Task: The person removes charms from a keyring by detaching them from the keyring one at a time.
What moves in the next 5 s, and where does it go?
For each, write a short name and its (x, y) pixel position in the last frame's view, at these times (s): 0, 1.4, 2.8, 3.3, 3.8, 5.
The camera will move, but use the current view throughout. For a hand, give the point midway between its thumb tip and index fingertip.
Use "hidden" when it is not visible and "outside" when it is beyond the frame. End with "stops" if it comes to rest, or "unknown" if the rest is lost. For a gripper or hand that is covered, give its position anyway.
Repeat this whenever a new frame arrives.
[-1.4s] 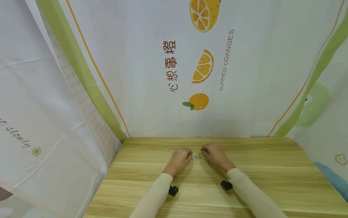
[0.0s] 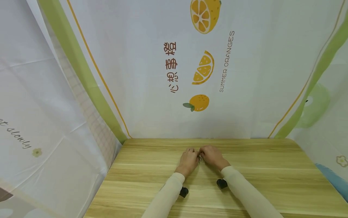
left hand: (196, 158) (198, 158) (197, 153) (194, 149) (192, 149) (196, 153)

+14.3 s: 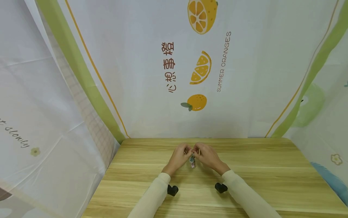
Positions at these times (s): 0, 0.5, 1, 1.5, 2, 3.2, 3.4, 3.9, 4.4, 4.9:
keyring with green and white charms: (192, 159) (191, 159) (191, 160) (191, 160) (189, 159) (186, 157) stops
blue charm with small ring: hidden hidden hidden hidden (191, 153) (210, 152) (214, 152) (223, 151) (229, 151) (233, 154)
left hand: (190, 151) (188, 150) (189, 152) (189, 152) (186, 150) (184, 148) stops
right hand: (191, 153) (191, 153) (190, 153) (190, 153) (191, 151) (209, 146) (214, 145) (223, 145) (230, 146) (236, 148)

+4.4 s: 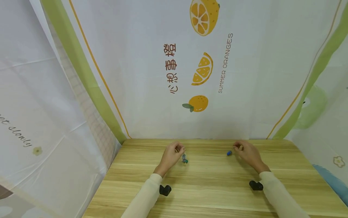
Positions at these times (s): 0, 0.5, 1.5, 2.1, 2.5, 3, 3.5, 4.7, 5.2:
keyring with green and white charms: (184, 158) (185, 158) (185, 158) (188, 158) (188, 158) (190, 158) (191, 159) stops
left hand: (182, 149) (183, 149) (183, 149) (185, 149) (186, 149) (187, 150) (187, 152) (189, 153) (190, 152)
right hand: (231, 147) (237, 149) (237, 152) (200, 152) (188, 157) (190, 157) (191, 155) (193, 151) (192, 151)

